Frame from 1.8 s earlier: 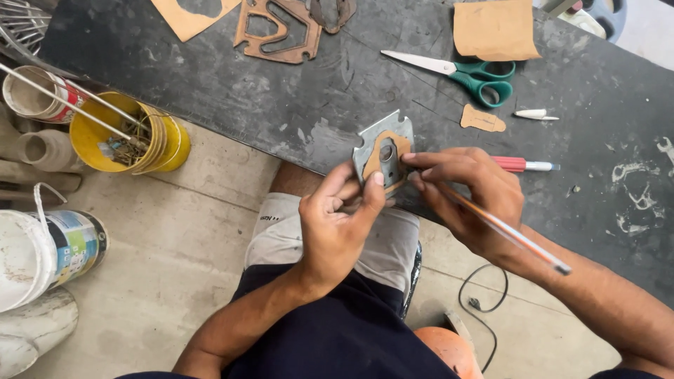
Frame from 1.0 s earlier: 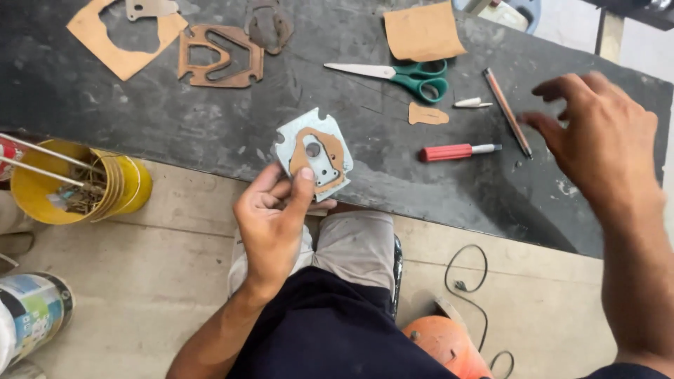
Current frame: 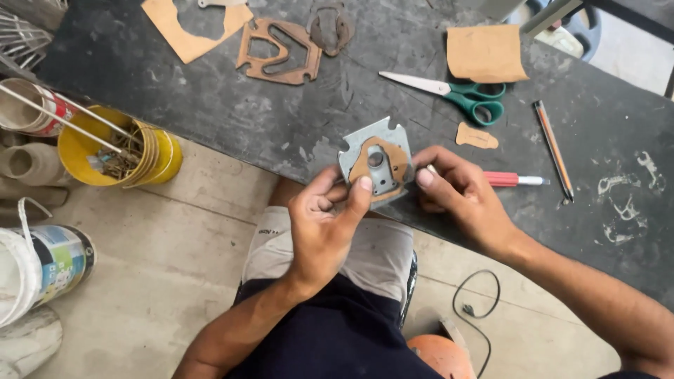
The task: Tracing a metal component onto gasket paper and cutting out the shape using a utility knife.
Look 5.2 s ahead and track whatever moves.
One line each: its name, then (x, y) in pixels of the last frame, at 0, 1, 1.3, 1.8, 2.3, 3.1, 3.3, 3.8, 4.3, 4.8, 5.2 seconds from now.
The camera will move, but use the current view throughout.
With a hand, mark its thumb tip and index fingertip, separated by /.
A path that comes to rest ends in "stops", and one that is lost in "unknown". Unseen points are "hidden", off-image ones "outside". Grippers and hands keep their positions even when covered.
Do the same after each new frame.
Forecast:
silver metal plate: (376, 161) (390, 198) (393, 196) (386, 190) (384, 184) (385, 182) (386, 181) (386, 182) (384, 184) (385, 184) (391, 179)
tan paper ring gasket: (378, 169) (390, 196) (392, 200) (387, 192) (387, 187) (386, 184) (386, 185) (384, 186) (384, 187) (384, 186) (394, 181)
small white pointed pen tip: (432, 171) (443, 192) (446, 191) (447, 184) (474, 152) (422, 167) (420, 169) (418, 167) (403, 171) (427, 141) hidden
left hand: (368, 181)/(366, 167) (395, 221)/(410, 158) (398, 224)/(413, 182) (398, 211)/(404, 169) (391, 206)/(401, 171) (394, 207)/(394, 176) (396, 205)/(397, 175) (396, 204)/(395, 179) (394, 205)/(394, 178) (389, 207)/(395, 182) (400, 208)/(386, 116)
right hand: (420, 177)/(402, 172) (417, 193)/(414, 208) (419, 194)/(432, 213) (417, 187)/(421, 187) (476, 156)/(468, 152) (423, 171)/(428, 162) (421, 175)/(421, 165) (406, 177)/(422, 169) (421, 167)/(413, 160) (440, 142)/(446, 130) (412, 205)/(412, 150)

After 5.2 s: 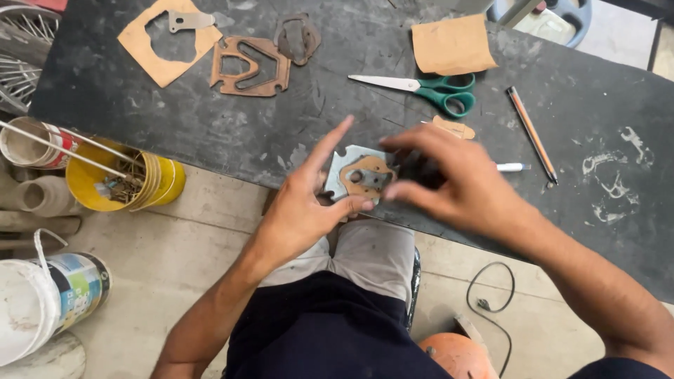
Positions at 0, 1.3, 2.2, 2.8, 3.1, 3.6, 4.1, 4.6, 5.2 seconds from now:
silver metal plate: (360, 177) (307, 126) (295, 111) stops
tan paper ring gasket: (368, 179) (390, 139) (378, 170) (381, 167) (373, 163) (370, 164) (360, 163) stops
red-handled utility knife: (501, 167) (501, 167) (501, 167) (501, 167) (501, 167) (510, 145) (437, 129) (430, 137) (435, 144)
left hand: (374, 205)/(352, 117) (307, 115)/(290, 103) (306, 107)/(284, 92) (376, 175)/(378, 160) (372, 169)/(361, 153) (366, 194)/(372, 184) (367, 209)/(368, 181) stops
right hand: (384, 201)/(382, 147) (410, 154)/(409, 135) (481, 90)/(483, 82) (486, 109)/(495, 103) (493, 200)/(486, 160) (494, 166)/(525, 135) (404, 144)/(404, 142) (395, 150)/(398, 137) (393, 164)/(399, 170)

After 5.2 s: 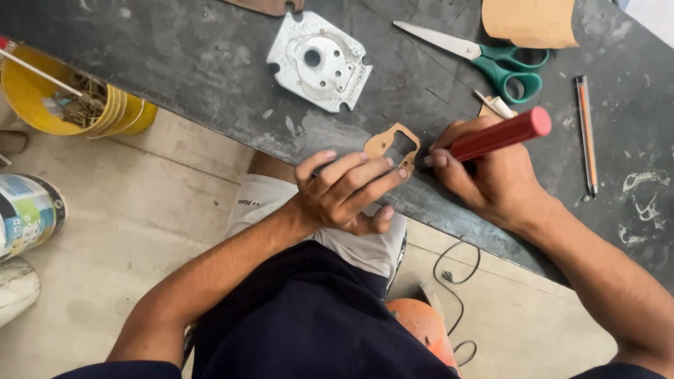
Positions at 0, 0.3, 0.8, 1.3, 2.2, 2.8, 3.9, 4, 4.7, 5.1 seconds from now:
tan paper ring gasket: (393, 149) (392, 150) (393, 148) (393, 148) (393, 149) (394, 149) (396, 150) (394, 150) (403, 170) (404, 173)
red-handled utility knife: (489, 138) (480, 149) (479, 152) (484, 150) (483, 149) (483, 147) (486, 192) (498, 184) (518, 141) (476, 164)
left hand: (391, 208)/(403, 169) (392, 207)/(400, 169) (394, 203)/(402, 169) (393, 202)/(404, 169) (395, 202)/(403, 169) (395, 202)/(403, 169) (394, 214)/(406, 175) (392, 211)/(406, 175) (389, 209)/(391, 191) (381, 208)/(387, 177)
right hand: (431, 153)/(433, 159) (428, 161)/(434, 155) (429, 162)/(440, 151) (433, 160)/(443, 151) (434, 161)/(446, 148) (433, 156)/(437, 149) (447, 194)/(450, 165) (490, 196)/(459, 158) (504, 150)/(525, 137) (451, 174)/(452, 148)

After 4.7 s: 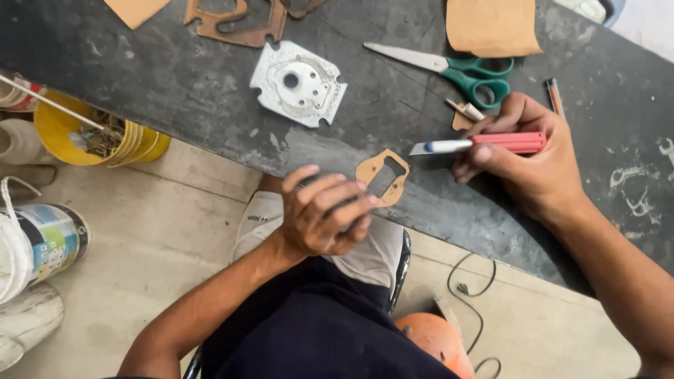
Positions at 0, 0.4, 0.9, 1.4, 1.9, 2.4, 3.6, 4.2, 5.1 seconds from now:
tan paper ring gasket: (382, 178) (383, 181) (383, 181) (385, 180) (385, 180) (385, 181) (385, 180) (384, 182) (377, 216)
red-handled utility knife: (484, 144) (448, 168) (441, 168) (437, 167) (440, 160) (428, 158) (437, 148) (438, 149) (476, 126)
left hand: (371, 215)/(372, 198) (363, 215)/(367, 185) (361, 213)/(366, 186) (361, 208)/(368, 187) (358, 205)/(366, 187) (358, 206)/(367, 187) (358, 206)/(366, 187) (358, 206)/(366, 189) (358, 218)/(360, 215)
right hand: (473, 153)/(493, 141) (426, 179)/(425, 154) (425, 183)/(420, 157) (427, 177)/(416, 159) (431, 170)/(422, 152) (427, 165)/(415, 158) (431, 150)/(414, 150) (440, 144)/(413, 151) (510, 132)/(500, 112)

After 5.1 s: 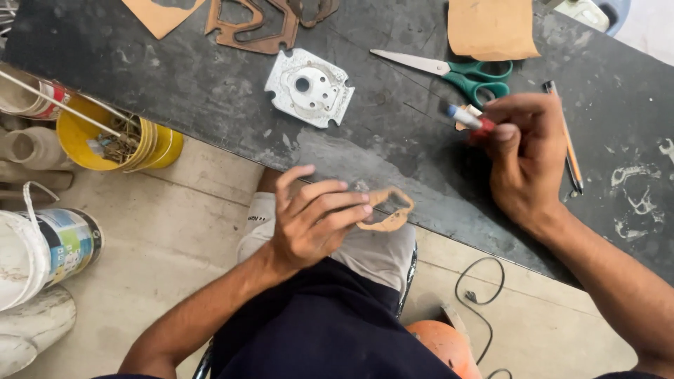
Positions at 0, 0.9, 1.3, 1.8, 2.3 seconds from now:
tan paper ring gasket: (384, 210) (422, 175) (421, 164) (419, 162) (430, 171)
red-handled utility knife: (477, 123) (556, 120) (526, 171) (538, 150) (537, 140)
left hand: (366, 211)/(368, 208) (404, 205)/(404, 191) (406, 203)/(408, 192) (407, 209)/(418, 184) (414, 208)/(414, 173)
right hand: (509, 128)/(500, 111) (550, 134)/(542, 106) (469, 163)/(468, 154) (480, 158)/(486, 149) (484, 137)/(484, 126)

